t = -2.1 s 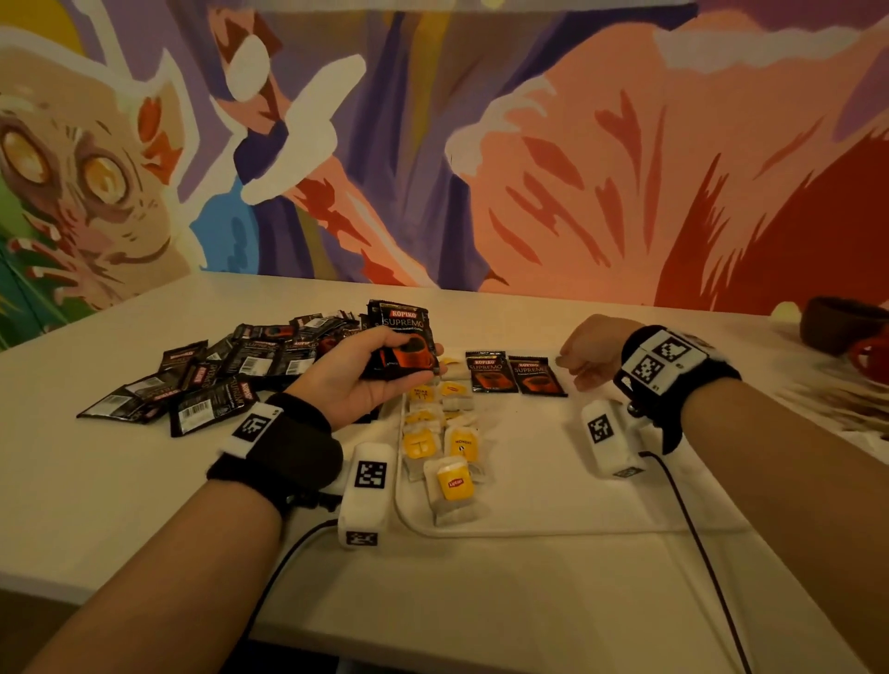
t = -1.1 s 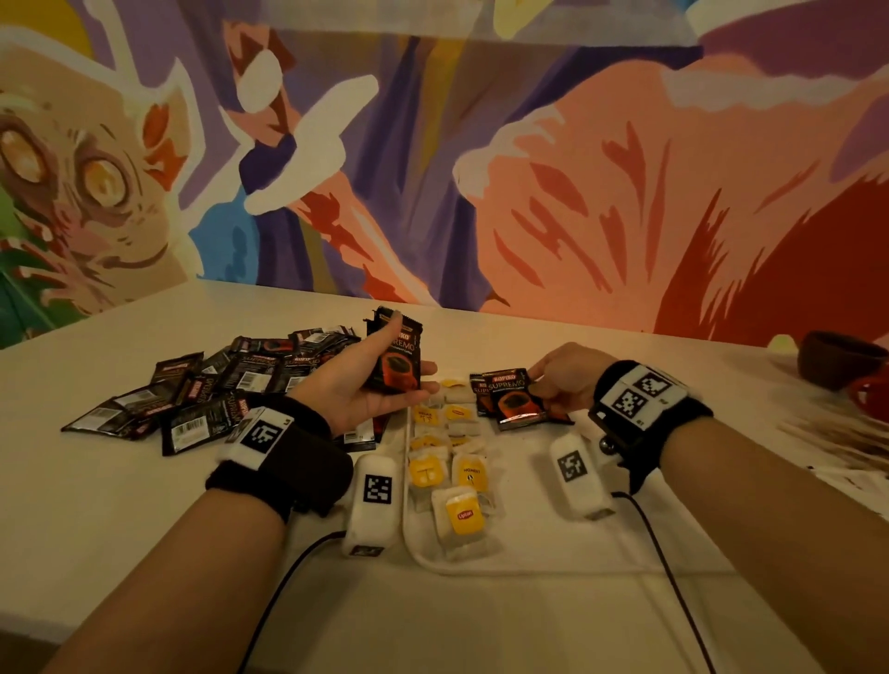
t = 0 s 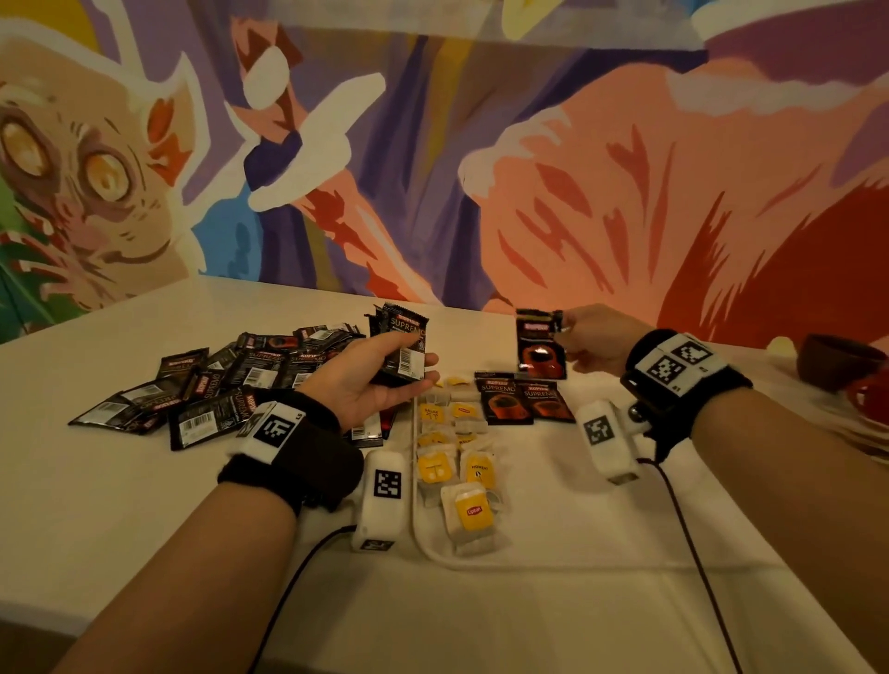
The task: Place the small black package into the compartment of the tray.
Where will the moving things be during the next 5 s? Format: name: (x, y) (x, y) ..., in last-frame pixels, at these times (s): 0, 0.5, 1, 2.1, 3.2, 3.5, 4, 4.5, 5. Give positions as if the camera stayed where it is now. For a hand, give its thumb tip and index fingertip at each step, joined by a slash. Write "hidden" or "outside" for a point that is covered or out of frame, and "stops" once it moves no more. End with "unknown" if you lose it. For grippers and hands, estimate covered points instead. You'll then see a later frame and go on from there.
small stack of black coffee sachets: (400, 343) (410, 345) (398, 339) (397, 343) (403, 346) (413, 348) (407, 345) (407, 349) (451, 357)
black coffee sachet: (540, 343) (551, 405) (551, 405) (551, 405) (551, 405) (551, 405) (551, 405) hidden hidden
black coffee sachet: hidden (432, 346) (449, 334) (525, 384) (505, 404) stops
black coffee sachet: hidden hidden hidden hidden (447, 326) (455, 333) (454, 332) (551, 395) (554, 411)
left hand: (420, 335)/(428, 342) (428, 360)/(434, 343) (427, 329)/(440, 335) (398, 322)/(422, 332) (412, 315)/(438, 330) (431, 348)/(453, 350) (434, 352)/(446, 339) (410, 332)/(433, 341) (451, 350)/(447, 352)
right hand: (556, 344)/(548, 346) (573, 382)/(568, 377) (466, 333)/(460, 318) (539, 374)/(533, 368) (463, 325)/(455, 312) (472, 343)/(457, 320) (465, 338)/(445, 312) (561, 387)/(566, 393) (552, 358)/(556, 359)

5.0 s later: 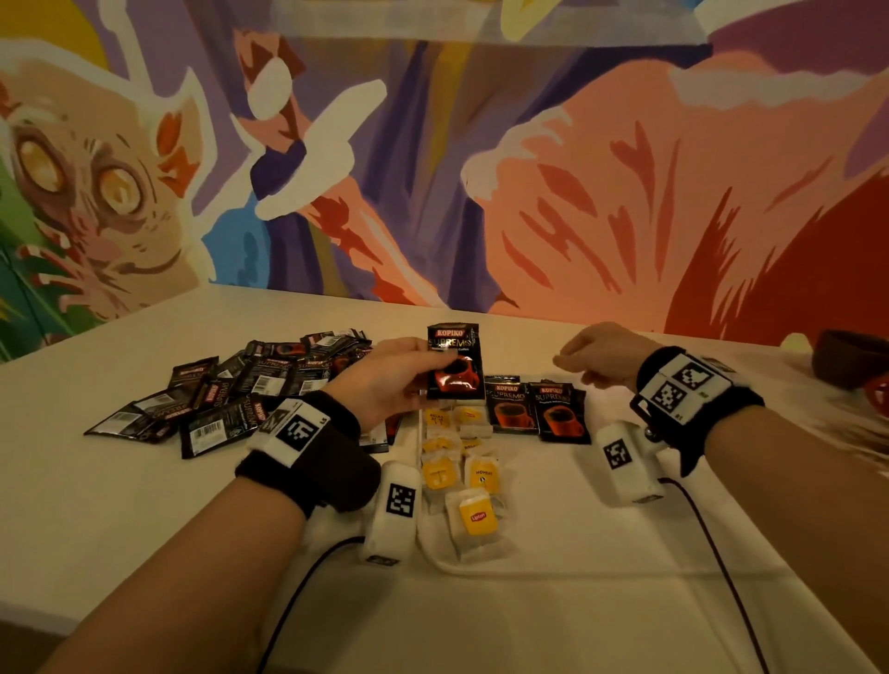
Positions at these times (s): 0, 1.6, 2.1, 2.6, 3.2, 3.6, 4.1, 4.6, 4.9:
loose pile of black coffee sachets: (244, 388) (291, 388) (290, 387) (289, 386) (238, 378) stops
large handful of black coffee sachets: hidden hidden hidden (305, 402) (329, 330) (379, 364) (410, 344) (430, 343) (415, 343)
left hand: (454, 354)/(450, 356) (234, 344)/(197, 355) unknown
right hand: (557, 360)/(562, 361) (364, 366)/(378, 374) unknown

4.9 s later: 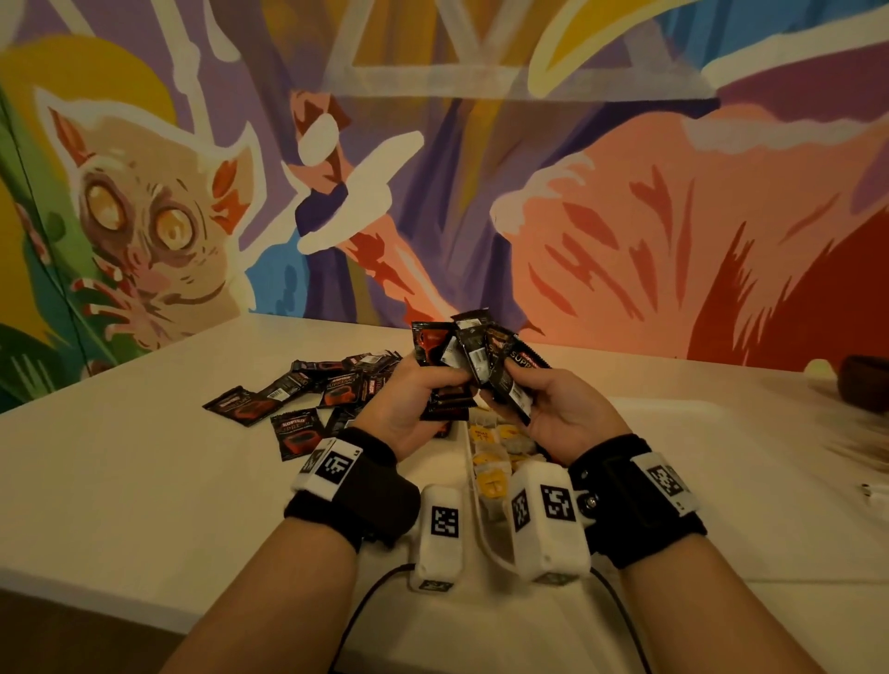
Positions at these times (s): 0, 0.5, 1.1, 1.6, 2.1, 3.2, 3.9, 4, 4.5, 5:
large handful of black coffee sachets: (469, 361) (466, 366) (469, 374) (479, 388) (476, 378) (435, 382) (438, 380) (442, 387) (453, 355) (464, 378)
left hand: (469, 376)/(484, 350) (433, 336)/(454, 333) (432, 325)/(447, 309) (468, 353)/(490, 366) (484, 351)/(485, 333) (415, 312)/(473, 328) (429, 327)/(454, 325) (432, 330)/(455, 327) (459, 361)/(477, 349) (485, 355)/(502, 357)
right hand: (500, 368)/(488, 362) (502, 380)/(499, 364) (498, 382)/(496, 361) (500, 375)/(503, 345) (483, 362)/(482, 342) (421, 430)/(418, 330) (425, 431)/(400, 304) (424, 439)/(401, 303) (436, 393)/(459, 264) (531, 385)/(523, 372)

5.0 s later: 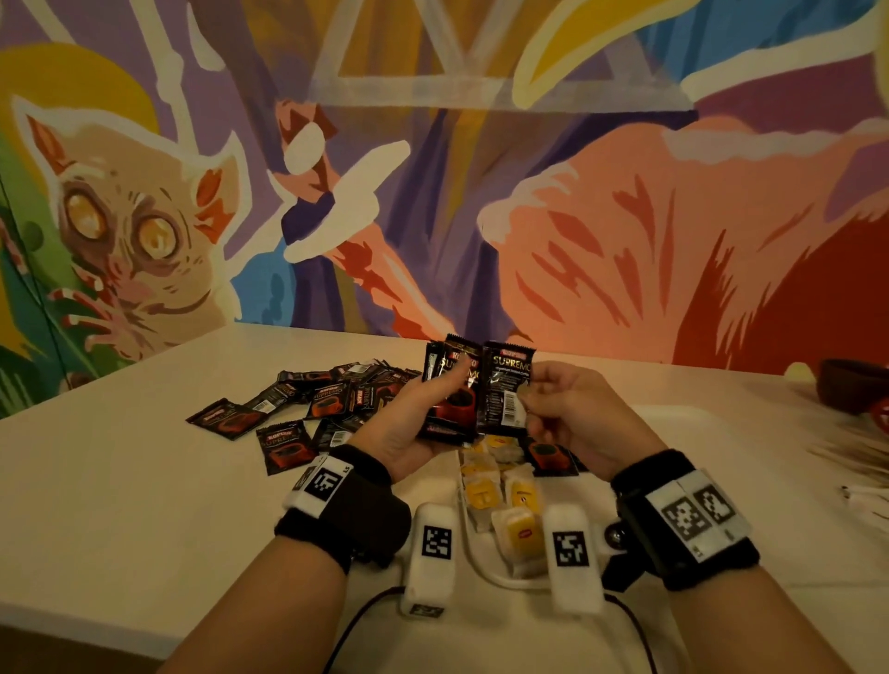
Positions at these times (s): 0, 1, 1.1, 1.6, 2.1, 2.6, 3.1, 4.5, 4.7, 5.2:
large handful of black coffee sachets: (451, 389) (527, 360) (520, 371) (458, 404) (478, 425) (460, 372) (501, 370) (507, 388) (518, 400) (518, 391)
black coffee sachet: (506, 388) (628, 388) (609, 416) (562, 448) (560, 456) (556, 451) (542, 443) (563, 450) (572, 452) (571, 441)
black coffee sachet: hidden hidden hidden hidden hidden hidden hidden (609, 418) (588, 440) (578, 439)
left hand: (472, 366)/(489, 368) (559, 373)/(551, 373) (560, 381)/(542, 387) (452, 456)/(451, 450) (460, 470)/(446, 449) (473, 405)/(455, 401) (523, 353)/(521, 376) (526, 418)/(517, 418) (524, 429)/(516, 435) (550, 420)/(515, 416)
right hand: (518, 396)/(510, 383) (638, 390)/(623, 370) (625, 416)/(604, 397) (572, 437)/(579, 424) (597, 436)/(599, 430) (591, 457)/(580, 445) (565, 454)/(564, 442) (611, 409)/(611, 411) (602, 436)/(609, 429) (594, 440)/(600, 435)

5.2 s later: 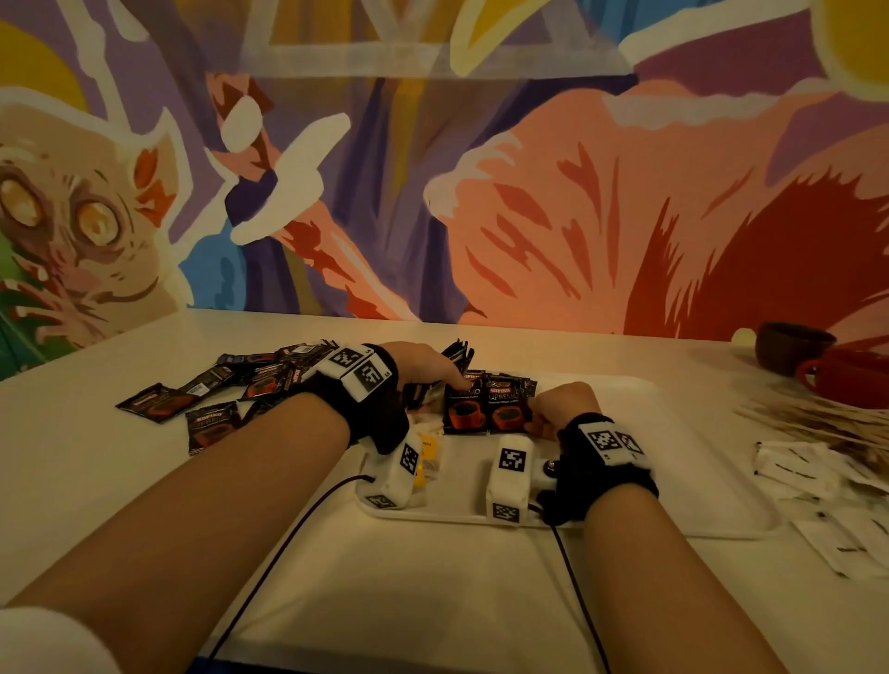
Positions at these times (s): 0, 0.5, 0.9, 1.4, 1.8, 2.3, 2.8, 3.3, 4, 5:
large handful of black coffee sachets: (447, 364) (438, 351) (429, 328) (443, 338) (466, 338) (458, 358) (450, 351) (456, 351) (417, 343) (424, 360)
black coffee sachet: hidden hidden hidden (490, 353) (509, 349) (524, 364) (506, 430) stops
black coffee sachet: hidden hidden hidden hidden hidden hidden hidden (488, 363) (464, 394) (461, 444)
left hand: (475, 391)/(448, 389) (482, 359)/(451, 374) (451, 317)/(453, 333) (476, 323)/(487, 334) (501, 364)/(499, 360) (492, 351)/(481, 371) (482, 348)/(470, 363) (485, 363)/(491, 350) (449, 369)/(448, 349) (449, 363)/(453, 363)
right hand: (526, 409)/(531, 404) (520, 404)/(518, 397) (536, 358)/(527, 352) (500, 353)/(498, 342) (504, 363)/(498, 338) (538, 378)/(527, 360) (539, 387)/(532, 381) (503, 355)/(501, 340) (483, 376)/(480, 350) (467, 377)/(465, 362)

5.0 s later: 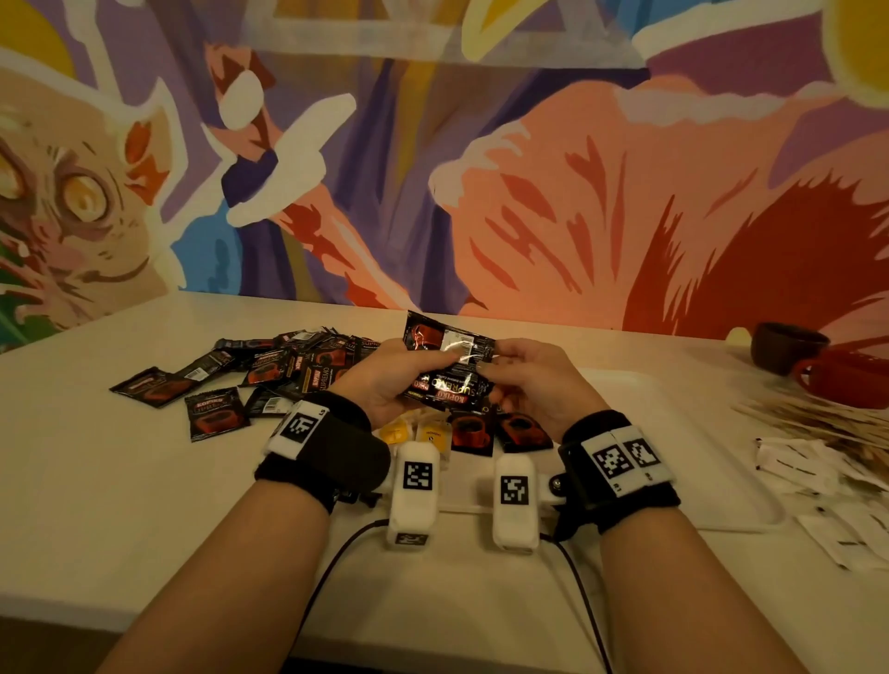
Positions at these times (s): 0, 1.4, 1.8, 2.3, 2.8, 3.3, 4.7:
large handful of black coffee sachets: (436, 350) (467, 360) (458, 344) (460, 334) (450, 364) (455, 364) (552, 415)
black coffee sachet: hidden hidden (509, 357) (517, 387) (491, 433) (492, 440) (480, 441)
left hand: (462, 353)/(465, 354) (474, 364)/(478, 358) (493, 358)/(489, 361) (483, 354)/(473, 363) (459, 407)/(428, 381) (464, 397)/(430, 382) (521, 391)/(530, 414)
right hand: (479, 368)/(478, 353) (539, 403)/(549, 399) (509, 364)/(510, 349) (522, 373)/(527, 374) (510, 424)/(512, 414) (508, 427)/(516, 416) (570, 399)/(552, 391)

